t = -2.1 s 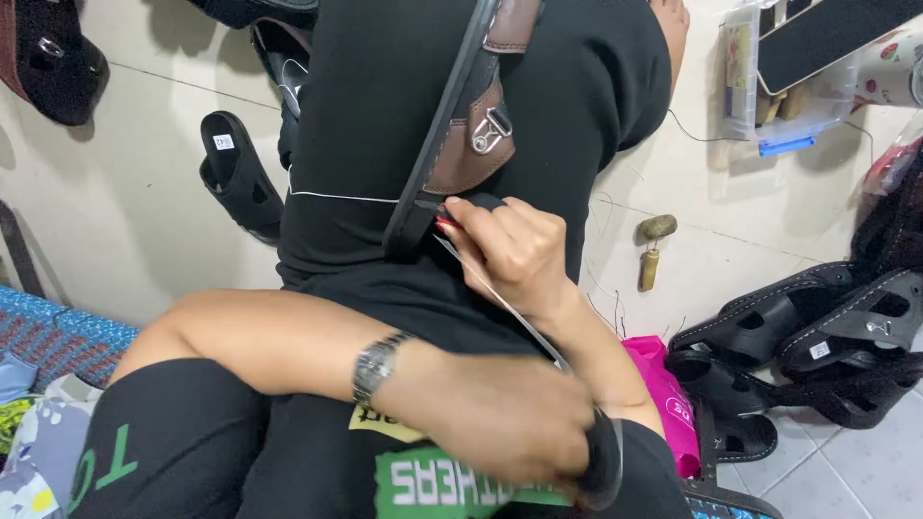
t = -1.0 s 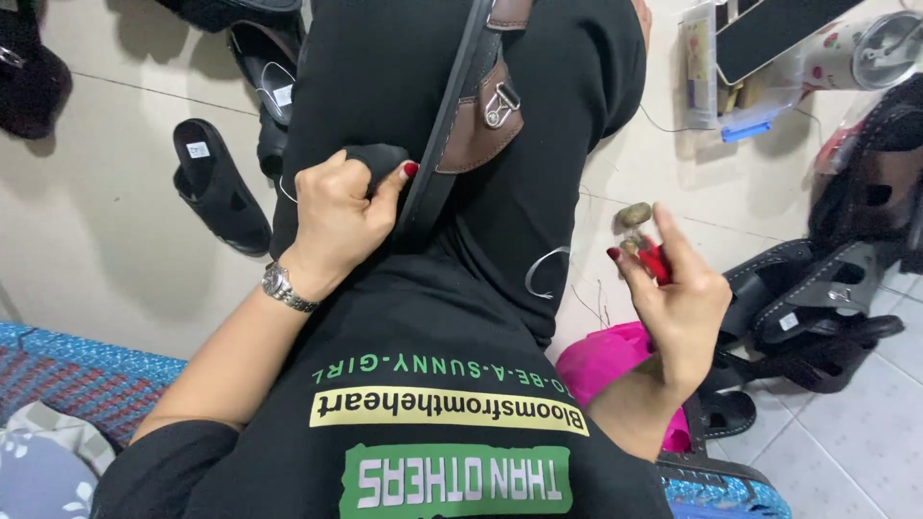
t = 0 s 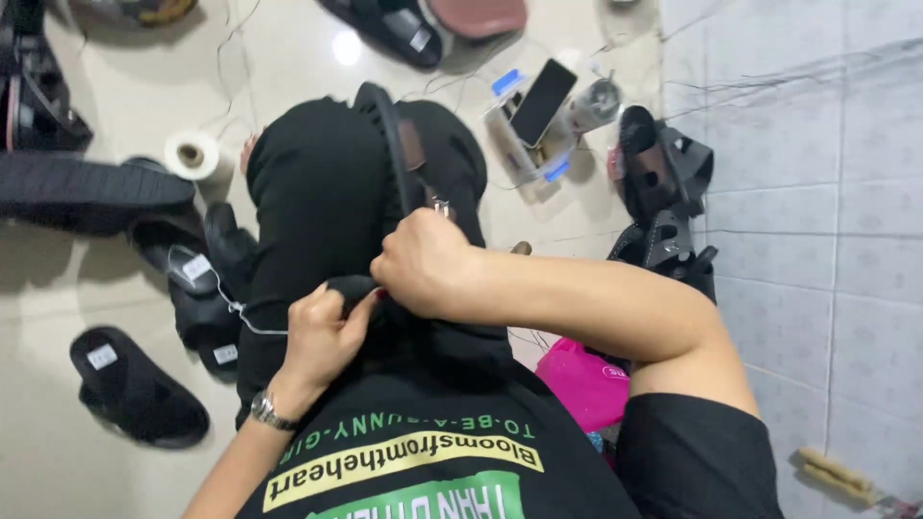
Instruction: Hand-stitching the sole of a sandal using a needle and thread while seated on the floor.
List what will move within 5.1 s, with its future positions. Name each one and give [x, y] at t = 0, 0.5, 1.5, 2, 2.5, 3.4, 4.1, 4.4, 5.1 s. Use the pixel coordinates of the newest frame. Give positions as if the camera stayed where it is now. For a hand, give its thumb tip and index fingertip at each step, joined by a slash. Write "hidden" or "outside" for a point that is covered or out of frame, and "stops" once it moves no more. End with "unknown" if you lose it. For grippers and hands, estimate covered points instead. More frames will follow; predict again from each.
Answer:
brown-strap sandal with metal buckle: [404, 173] [434, 185] [740, 317] stops
black slide sandal: hidden hidden hidden hidden hidden [402, 267] [444, 208] [459, 210] [474, 263]
red thread snips: [441, 244] [452, 234] [450, 312] hidden hidden hidden hidden hidden hidden
wooden-handled stitching awl: [534, 294] [534, 294] [498, 283] hidden hidden [551, 289] [605, 225] [508, 273] [509, 345]
white stitching thread: [248, 320] hidden hidden [202, 107] [231, 175] [304, 346] [330, 352] [342, 354] [330, 306]
left hand: [373, 298]/[365, 309] [229, 213]/[233, 208] [280, 193]/[252, 191] [83, 40]/[42, 40] outside [440, 392]/[459, 361] [426, 322]/[404, 323] [461, 320]/[434, 323] [441, 380]/[431, 277]
right hand: [398, 272]/[407, 273] [451, 237]/[477, 218] [487, 296]/[500, 270] [512, 302]/[515, 298] [513, 254]/[517, 243] [538, 270]/[537, 249] [579, 206]/[618, 158] [486, 274]/[486, 242] [518, 355]/[491, 323]

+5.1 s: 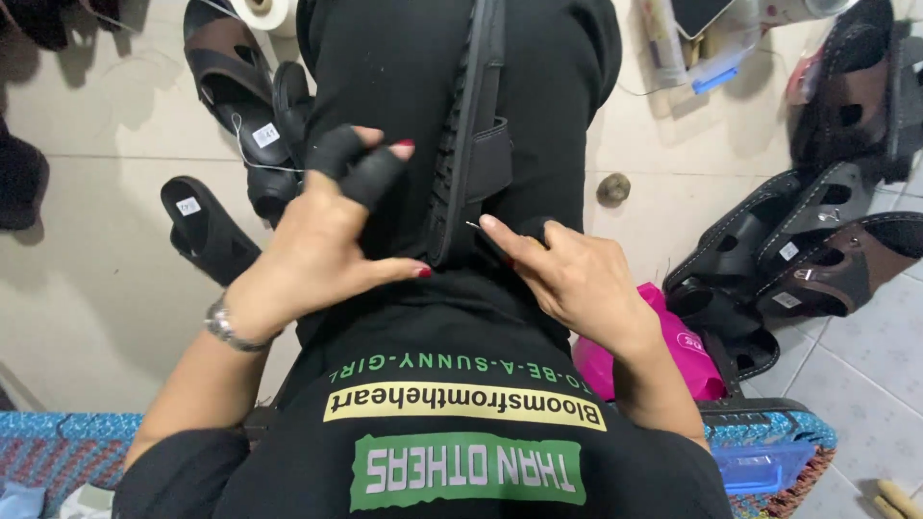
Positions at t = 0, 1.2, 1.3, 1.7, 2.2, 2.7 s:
wooden-handled stitching awl: [508, 248] [498, 236] [495, 234] [521, 239] [487, 226] hidden
white stitching thread: [274, 167] [309, 191] [309, 192] [438, 291] [386, 274] [496, 246]
left hand: [413, 273]/[405, 148] [444, 262]/[456, 163] [451, 267]/[410, 212] [386, 316]/[415, 272] [411, 238]/[416, 240] [433, 263]/[429, 262]
right hand: [518, 262]/[488, 218] [496, 245]/[464, 231] [482, 245]/[461, 228] [508, 308]/[490, 295] [478, 238]/[478, 213] [627, 338]/[575, 273]

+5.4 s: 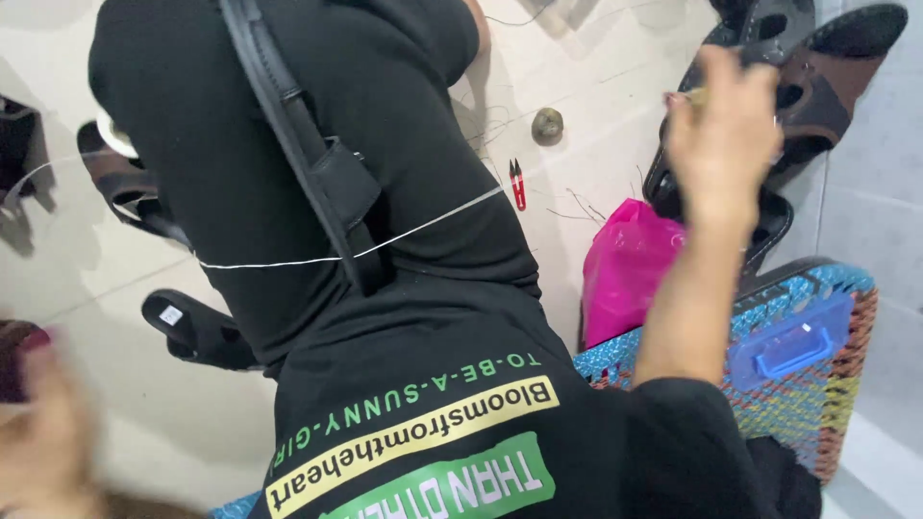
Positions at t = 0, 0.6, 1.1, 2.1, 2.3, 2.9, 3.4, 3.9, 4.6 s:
black slide sandal: [306, 144] [306, 144] [306, 160] [329, 143] [331, 144] [311, 154] [351, 138] stops
wooden-handled stitching awl: [697, 99] [448, 226] [427, 234] [442, 232] [437, 232] [400, 239] [403, 228] [394, 235] [474, 245]
white stitching thread: [378, 248] [342, 262] [342, 262] [342, 262] [342, 262] [342, 262] [375, 256] [335, 250] [373, 257]
left hand: [44, 341]/[21, 333] [366, 294]/[301, 171] [392, 283]/[345, 169] [387, 297]/[342, 170] [387, 290]/[340, 168] [355, 293]/[314, 245] [383, 286]/[374, 264] [336, 255]/[343, 247] [405, 311]/[340, 278]
right hand: [680, 101]/[705, 55] [453, 240]/[399, 223] [443, 245]/[389, 234] [460, 248]/[403, 229] [449, 244]/[393, 230] [428, 249]/[388, 225] [415, 235]/[399, 216] [413, 242]/[385, 227] [439, 267]/[428, 225]

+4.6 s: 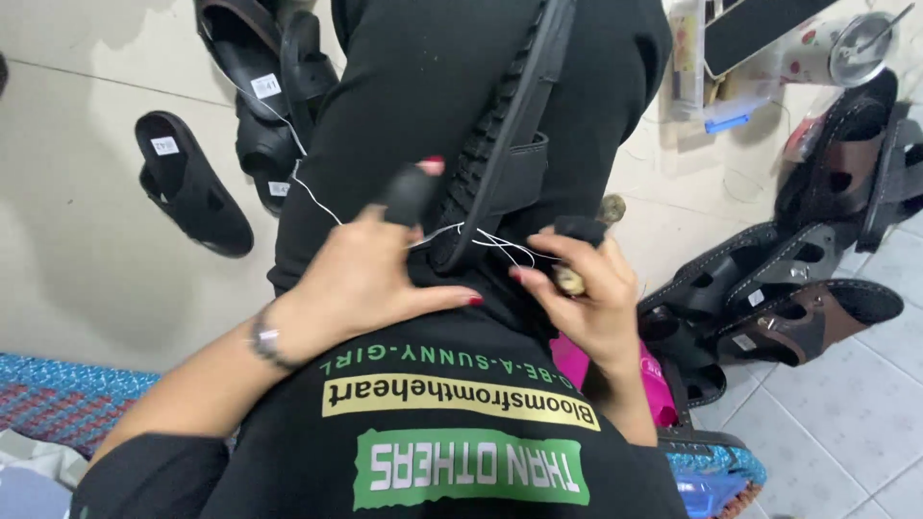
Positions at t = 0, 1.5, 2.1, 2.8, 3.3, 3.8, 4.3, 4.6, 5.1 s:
black slide sandal: [508, 137] [522, 149] [522, 149] [522, 150] [526, 139] [525, 138] [525, 138] [527, 131] [517, 138]
wooden-handled stitching awl: [570, 280] hidden [551, 257] [546, 251] [525, 241] [527, 214] [520, 226] [537, 241] [572, 273]
white stitching thread: [490, 241] [527, 246] [493, 232] [475, 217] [475, 217] [447, 219] [474, 217] [477, 219] [495, 236]
left hand: [462, 298]/[411, 235] [434, 287]/[430, 265] [432, 283]/[382, 291] [452, 270]/[502, 145] [455, 261]/[456, 192] [384, 227]/[379, 215] [455, 235]/[464, 208] [485, 264]/[467, 223] [494, 291]/[444, 216]
right hand: [514, 278]/[535, 241] [585, 259]/[589, 243] [511, 241]/[514, 249] [537, 259]/[510, 225] [523, 250]/[519, 219] [539, 230]/[541, 207] [528, 236]/[524, 222] [534, 248]/[514, 223] [517, 265]/[521, 249]

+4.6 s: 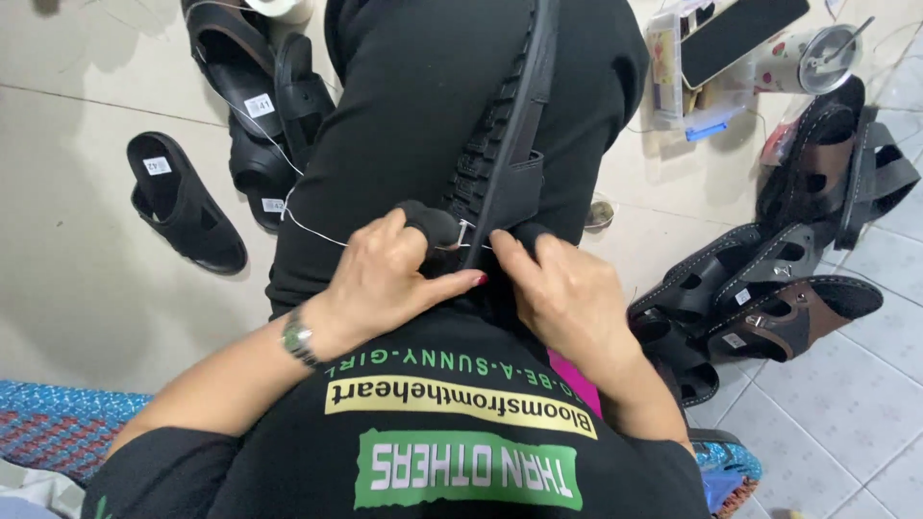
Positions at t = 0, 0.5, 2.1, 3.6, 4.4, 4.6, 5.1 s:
black slide sandal: [508, 144] [499, 150] [503, 162] [506, 158] [515, 152] [515, 152] [513, 136]
wooden-handled stitching awl: [524, 252] [560, 281] hidden [539, 251] [526, 226] [514, 238] [515, 239]
white stitching thread: [461, 234] [482, 249] [496, 248] [445, 240] [460, 246] [466, 239] [487, 240]
left hand: [473, 277]/[453, 237] [484, 302]/[432, 230] [428, 266]/[431, 223] [451, 283]/[495, 151] [426, 280]/[427, 259] [453, 252]/[461, 233] [464, 266]/[449, 177]
right hand: [520, 259]/[500, 236] [506, 276]/[509, 260] unknown

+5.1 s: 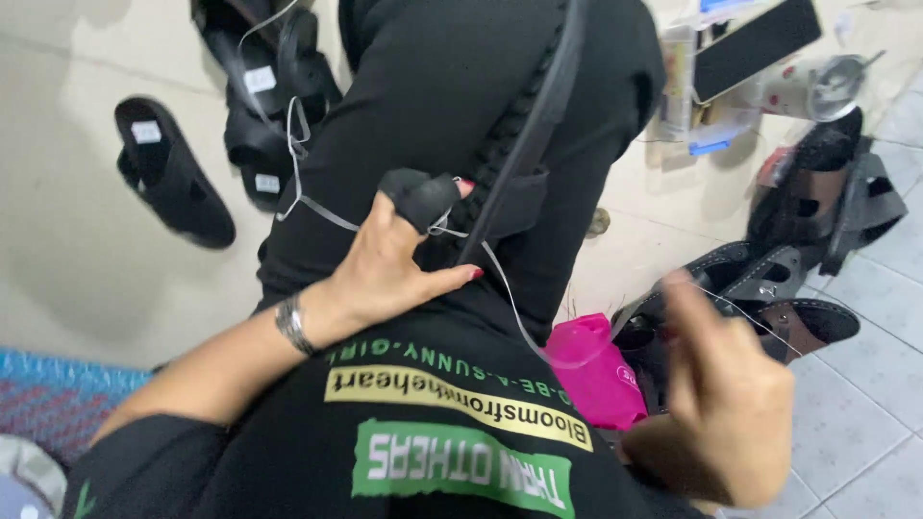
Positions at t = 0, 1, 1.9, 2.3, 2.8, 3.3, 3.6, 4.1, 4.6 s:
black slide sandal: [522, 144] [516, 158] [518, 149] [514, 148] [514, 147] [514, 162] stops
wooden-handled stitching awl: [515, 249] [518, 251] [555, 270] [570, 277] [741, 354] [844, 401] [851, 397] [867, 387] [567, 297]
white stitching thread: [486, 248] [442, 240] [462, 240] [491, 244] [502, 255] [504, 240] [490, 236] [498, 248] [501, 247]
left hand: [460, 272]/[451, 181] [443, 287]/[499, 164] [473, 275]/[459, 224] [492, 313]/[438, 228] [469, 300]/[463, 182] [269, 120]/[252, 97] [325, 148]/[309, 101] [290, 162]/[288, 116] [445, 279]/[438, 254]
right hand: [635, 338]/[625, 276] [524, 270]/[497, 232] [545, 284]/[520, 244] [513, 270]/[515, 261] [549, 275]/[554, 273] [824, 403]/[852, 399] [871, 384]/[879, 364] [815, 286]/[841, 291] [533, 309]/[546, 253]

